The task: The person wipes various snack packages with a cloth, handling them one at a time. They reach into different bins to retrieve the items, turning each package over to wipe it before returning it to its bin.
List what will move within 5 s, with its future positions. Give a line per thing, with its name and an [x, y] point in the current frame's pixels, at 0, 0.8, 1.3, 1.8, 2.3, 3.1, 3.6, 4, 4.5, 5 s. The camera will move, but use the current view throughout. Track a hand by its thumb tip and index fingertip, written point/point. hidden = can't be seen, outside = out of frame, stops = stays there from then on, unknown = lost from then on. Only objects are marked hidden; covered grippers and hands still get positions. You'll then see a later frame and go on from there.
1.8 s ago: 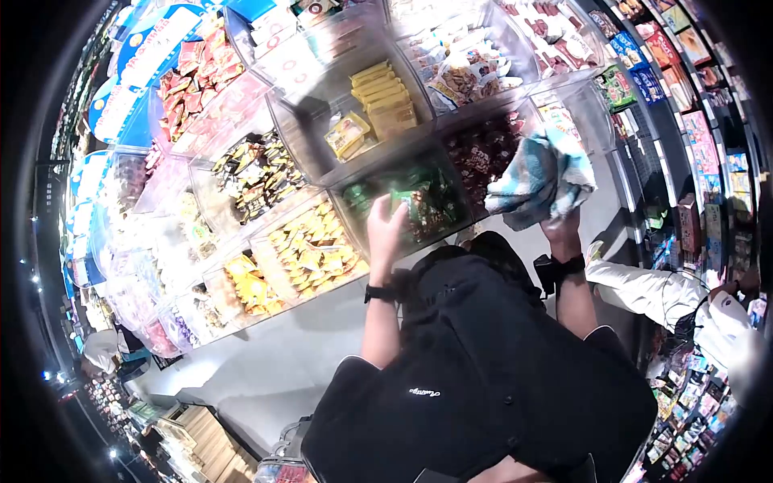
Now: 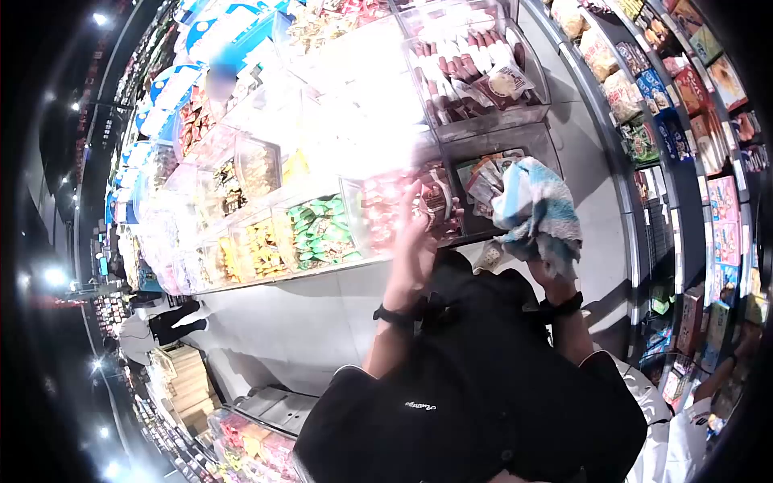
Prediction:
blue and white striped cloth: [536, 211] [528, 203] [535, 198] [518, 212] [494, 220] [527, 190] [530, 190] [526, 198] [541, 197] [479, 190]
dark red snack packet: [435, 197] [491, 218] [498, 225] [494, 228] [468, 211] [400, 201] hidden hidden hidden hidden
white snack packet with golden food picture: hidden hidden hidden hidden hidden hidden [353, 139] [345, 130] [345, 130] [409, 161]
left hand: [425, 217]/[422, 183] [505, 243]/[481, 203] [502, 242]/[495, 219] [513, 247]/[496, 199] [454, 206]/[492, 205] [407, 206]/[396, 196] [345, 154]/[337, 142] [338, 128]/[341, 119] [337, 136]/[333, 127] [403, 171]/[395, 140]
right hand: [527, 244]/[527, 231] [515, 247]/[519, 217] [531, 239]/[534, 204] [530, 233]/[528, 208] [505, 242]/[511, 218] [565, 201]/[540, 181] [563, 208]/[539, 186] [556, 218]/[532, 192] [555, 215]/[542, 201] [464, 217]/[465, 184]

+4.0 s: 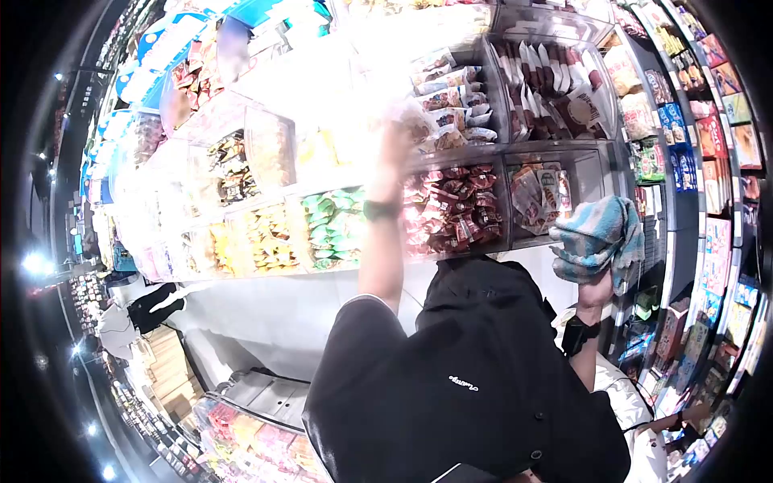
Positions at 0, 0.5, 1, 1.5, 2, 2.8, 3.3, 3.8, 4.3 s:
blue and white striped cloth: [599, 239] [602, 234] [584, 240] [584, 226] [603, 258] [656, 239] [671, 254] [681, 249] [666, 236]
white snack packet with golden food picture: [413, 124] [442, 136] [547, 210] [549, 230] [409, 116] hidden hidden hidden hidden
white snack pouch with green label: [528, 193] [528, 193] [528, 193] [528, 193] [528, 193] [528, 193] [536, 187] [561, 193] [667, 221]
left hand: [408, 121]/[407, 109] [436, 143]/[420, 126] [549, 224]/[531, 178] [559, 249]/[553, 211] [409, 127]/[387, 119] [555, 205]/[549, 191] [551, 185]/[545, 182] [569, 191]/[567, 187] [671, 235]/[666, 210]
right hand: [620, 263]/[607, 237] [614, 255]/[600, 236] [569, 265]/[569, 228] [588, 242]/[597, 214] [616, 279]/[618, 256] [675, 263]/[670, 235] [683, 276]/[677, 259] [688, 265]/[682, 250] [646, 263]/[648, 235]

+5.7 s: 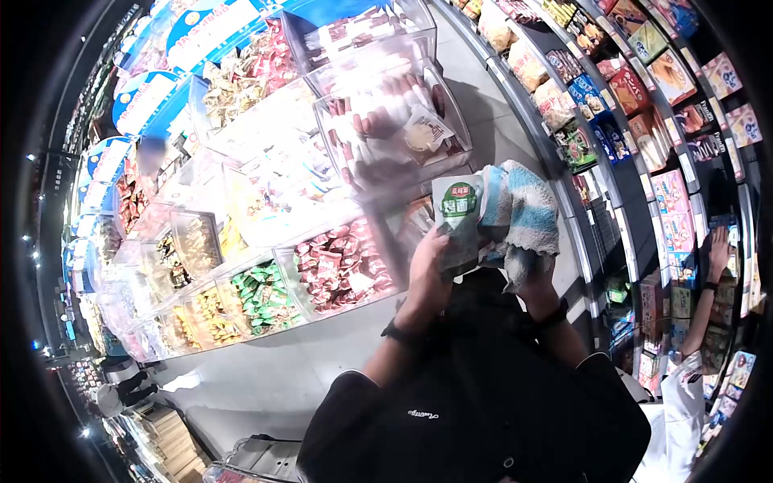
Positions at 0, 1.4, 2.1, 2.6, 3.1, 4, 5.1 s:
blue and white striped cloth: [521, 220] [548, 234] [551, 236] [519, 224] [503, 220] [447, 230] [522, 239]
white snack pouch with green label: [458, 220] [418, 222] [431, 234] stops
white and maroon snack packet: [424, 134] [424, 134] [425, 127] [450, 198] [473, 227] [434, 218] [403, 149]
left hand: [462, 240]/[471, 218] [438, 216]/[430, 204] [432, 147]/[412, 114] [469, 237]/[465, 194] [468, 250]/[454, 210] [428, 239]/[438, 222] [409, 179]/[390, 163]
right hand: [504, 256]/[518, 226] [573, 249]/[566, 233] [577, 251]/[569, 235] [532, 244]/[534, 221] [500, 243]/[499, 215] [466, 257]/[458, 234] [538, 245]/[538, 228]

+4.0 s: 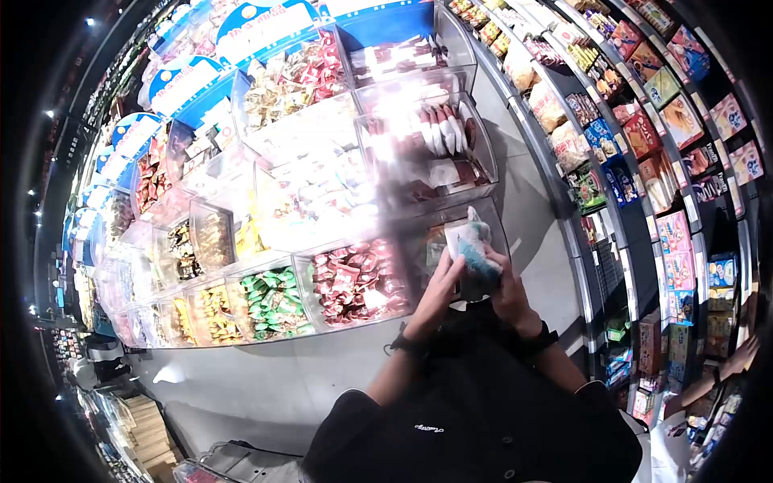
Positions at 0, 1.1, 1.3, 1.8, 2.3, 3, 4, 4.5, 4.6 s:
blue and white striped cloth: [476, 251] [537, 268] [536, 265] [549, 265] [556, 268] [533, 269] [555, 251] [558, 257] [562, 264]
white and maroon snack packet: [459, 242] [432, 175] [434, 173] [434, 173] [434, 173] hidden hidden hidden hidden
white and maroon snack packet: hidden hidden hidden hidden [414, 171] [517, 267] [533, 262] [447, 188] [437, 176]
left hand: [460, 257]/[468, 243] [440, 202]/[424, 185] [421, 199]/[402, 193] [421, 191]/[417, 188] [419, 184]/[410, 174] [521, 294]/[517, 289] [526, 276]/[513, 256] [453, 195]/[437, 187] [449, 178]/[422, 173]
right hand: [490, 278]/[487, 255] [552, 274]/[553, 259] [552, 269]/[550, 256] [563, 268]/[559, 256] [570, 271]/[568, 257] [542, 287]/[546, 267] [560, 264]/[560, 242] [579, 262]/[573, 246] [583, 266]/[575, 250]

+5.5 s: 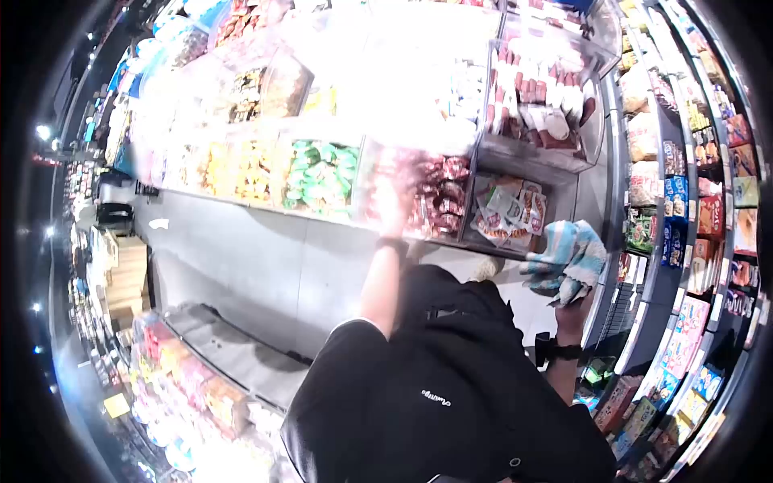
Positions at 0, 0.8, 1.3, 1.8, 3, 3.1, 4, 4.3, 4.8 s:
blue and white striped cloth: [565, 261] [442, 231] [397, 193] [408, 202] [398, 185] [410, 187] [494, 242] [509, 248] [511, 253]
dark red snack packet: [408, 175] [384, 168] [364, 184] [370, 187] [369, 174] [372, 178] [383, 178] [407, 182] [419, 188]
left hand: [413, 200]/[398, 187] [371, 170]/[393, 161] [367, 204]/[367, 164] [364, 194]/[372, 160] [373, 189]/[392, 165] [375, 182]/[392, 168] [386, 184]/[394, 170] [407, 187]/[413, 181] [422, 197]/[415, 181]
right hand: [587, 281]/[586, 263] [431, 248]/[451, 233] [395, 211]/[409, 188] [406, 217]/[427, 195] [408, 204]/[410, 183] [417, 204]/[426, 186] [503, 268]/[500, 249] [521, 270]/[517, 249] [529, 272]/[517, 248]

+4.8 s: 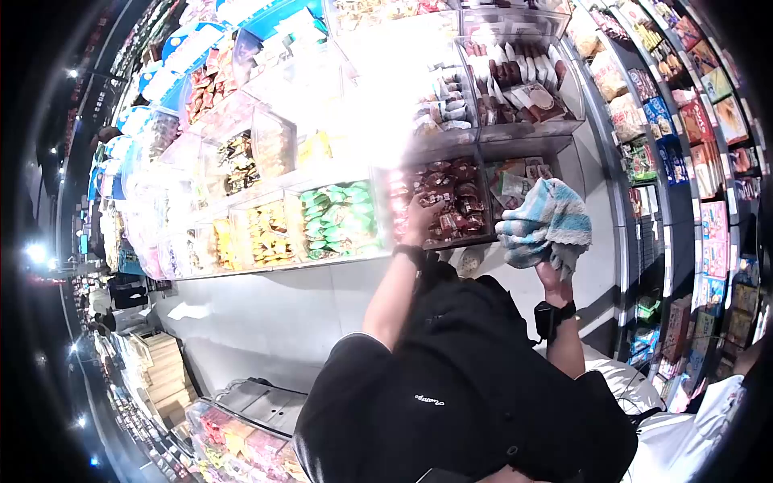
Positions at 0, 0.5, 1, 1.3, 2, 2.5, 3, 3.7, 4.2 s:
blue and white striped cloth: [546, 226] [527, 225] [487, 225] [439, 231] [344, 225] [296, 206] [320, 219] [312, 225] [313, 238]
small green snack packet: hidden hidden [329, 208] [333, 212] [267, 206] [274, 235] [266, 227] [282, 225] [277, 229]
left hand: [442, 205]/[430, 193] [393, 218]/[391, 210] [339, 222]/[339, 223] [328, 209]/[331, 210] [267, 221]/[266, 199] [278, 255]/[262, 225] [267, 242]/[262, 218] [284, 258]/[283, 216] [259, 232]/[287, 215]
right hand: [567, 236]/[550, 219] [557, 236]/[539, 223] [513, 239]/[500, 222] [467, 254]/[451, 233] [346, 251]/[354, 231] [299, 243]/[300, 222] [311, 234]/[319, 219] [305, 244]/[315, 228] [305, 259]/[324, 238]

